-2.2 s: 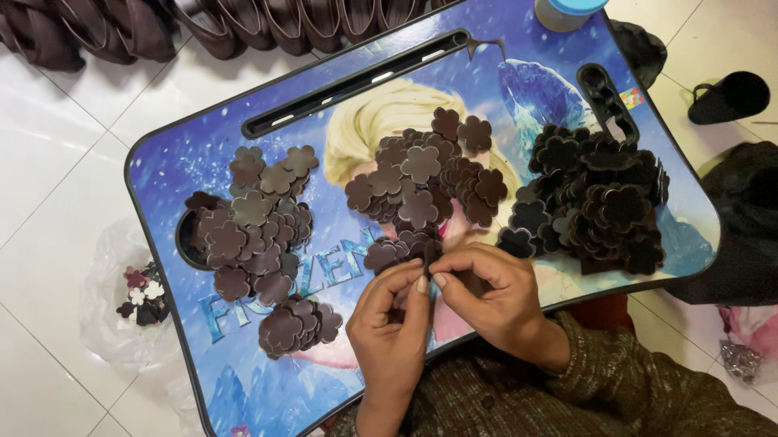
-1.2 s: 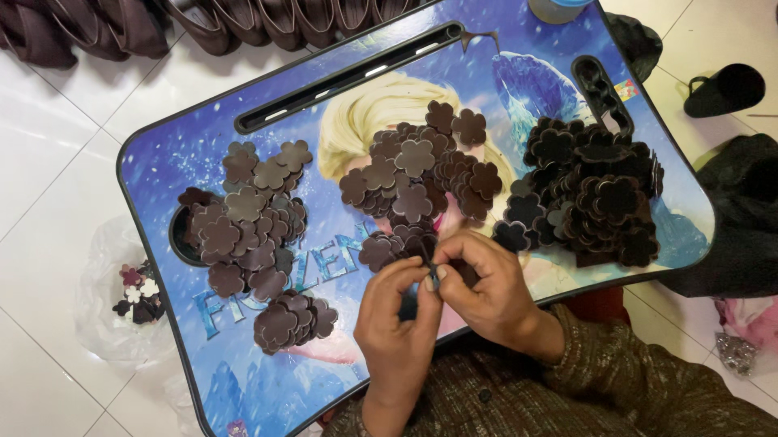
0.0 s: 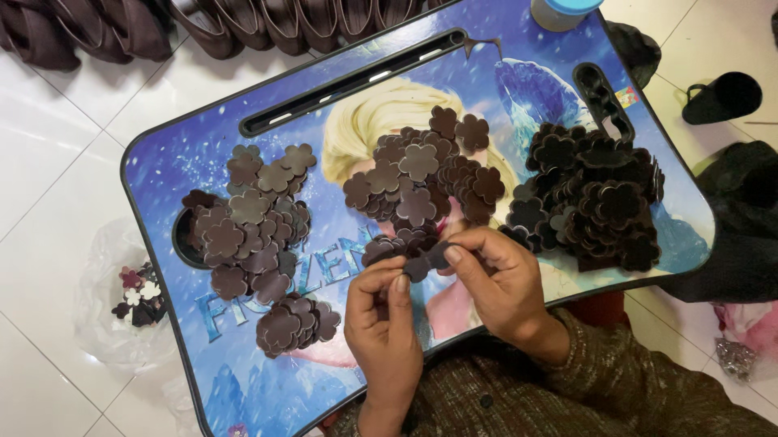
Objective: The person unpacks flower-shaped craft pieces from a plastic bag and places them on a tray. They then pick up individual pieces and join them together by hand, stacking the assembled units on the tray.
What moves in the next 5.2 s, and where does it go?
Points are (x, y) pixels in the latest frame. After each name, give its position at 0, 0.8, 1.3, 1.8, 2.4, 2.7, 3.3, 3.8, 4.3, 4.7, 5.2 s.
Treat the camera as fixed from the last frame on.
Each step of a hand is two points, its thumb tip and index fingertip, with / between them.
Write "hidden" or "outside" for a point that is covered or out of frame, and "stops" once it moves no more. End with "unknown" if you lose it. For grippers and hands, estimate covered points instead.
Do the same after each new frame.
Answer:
dark brown flower piece: (417, 268) (391, 280) (413, 274) (277, 319) stops
dark brown flower piece: (441, 255) (465, 240) (437, 280) hidden hidden hidden hidden hidden hidden hidden hidden
dark brown flower piece: hidden hidden hidden (429, 245) (426, 248) (432, 259) (423, 258) (422, 261) (420, 262) (417, 262) (423, 272)
left hand: (402, 280)/(398, 274) (367, 290)/(363, 288) (392, 282)/(394, 279) (338, 308)/(327, 285) (347, 315)/(324, 295) (431, 280)/(424, 269) (426, 285)/(419, 275) (426, 285)/(420, 278) (430, 284)/(423, 281) (419, 286)/(417, 281) (434, 295)/(415, 278)
right hand: (453, 253)/(446, 249) (478, 241)/(465, 237) (456, 275)/(447, 273) (456, 268)/(440, 254) (437, 253)/(442, 228) (445, 264)/(451, 253) (436, 280)/(438, 261) (435, 281)/(438, 267) (434, 280)/(440, 267) (438, 287)/(436, 268) (435, 290)/(432, 280)

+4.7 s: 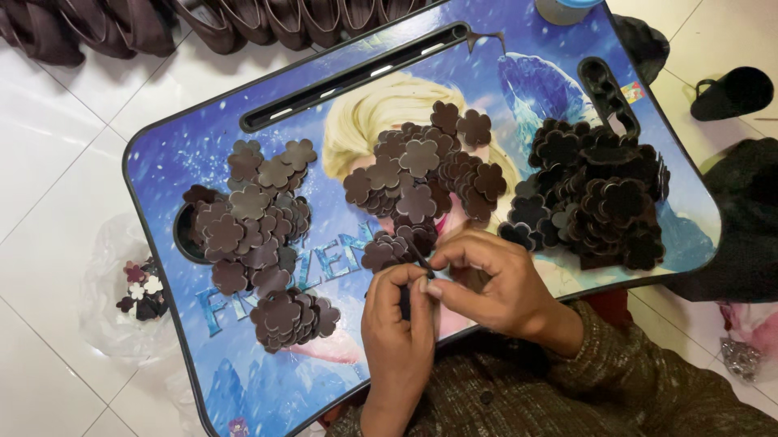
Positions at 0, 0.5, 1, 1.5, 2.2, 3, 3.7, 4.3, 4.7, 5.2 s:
dark brown flower piece: (419, 259) (425, 268) (430, 273) (429, 286) (279, 316) stops
dark brown flower piece: hidden hidden hidden hidden (380, 259) (379, 259) (391, 283) (411, 291) (416, 291) (451, 272)
left hand: (421, 282)/(419, 277) (436, 291)/(417, 274) (402, 287)/(401, 289) (409, 295)/(418, 292) (284, 323)/(259, 326) (396, 265)/(372, 243) (405, 290)/(387, 273) (423, 299)/(402, 285) (423, 299)/(398, 281) (386, 285)/(373, 277)
right hand: (440, 283)/(438, 265) (437, 286)/(434, 276) (463, 264)/(464, 264) (456, 284)/(457, 285) (459, 258)/(450, 251) (450, 265)/(442, 260) (441, 278)/(432, 261) (441, 295)/(429, 276) (447, 288)/(441, 277) (471, 259)/(456, 250)

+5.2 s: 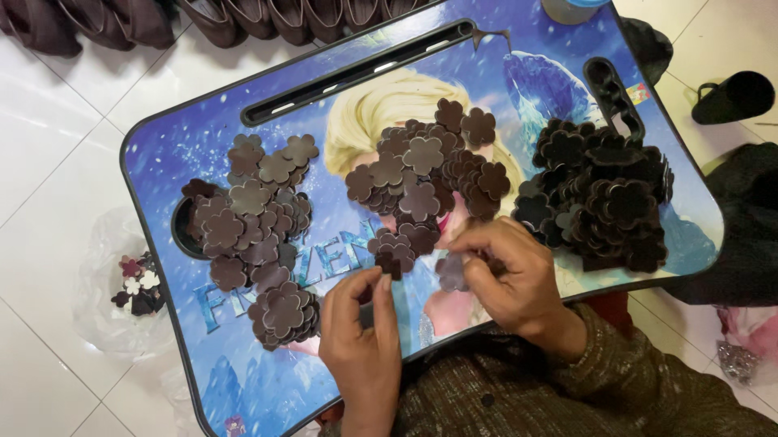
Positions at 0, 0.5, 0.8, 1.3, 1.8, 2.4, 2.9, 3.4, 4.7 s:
dark brown flower piece: hidden hidden (389, 247) (387, 247) (419, 267) (421, 269) (420, 262) (438, 265) (440, 268)
left hand: (387, 283)/(374, 275) (401, 271)/(390, 262) (399, 274)/(384, 263) (399, 262)/(367, 228) (425, 291)/(402, 264) (422, 294)/(421, 284) (426, 290)/(415, 281) (436, 295)/(427, 286) (408, 294)/(384, 298)
right hand: (473, 258)/(458, 249) (439, 268)/(439, 250) (432, 280)/(433, 264) (427, 277)/(430, 262) (435, 277)/(434, 258) (438, 283)/(437, 266) (435, 283)/(437, 270) (448, 284)/(449, 273) (473, 242)/(468, 236)

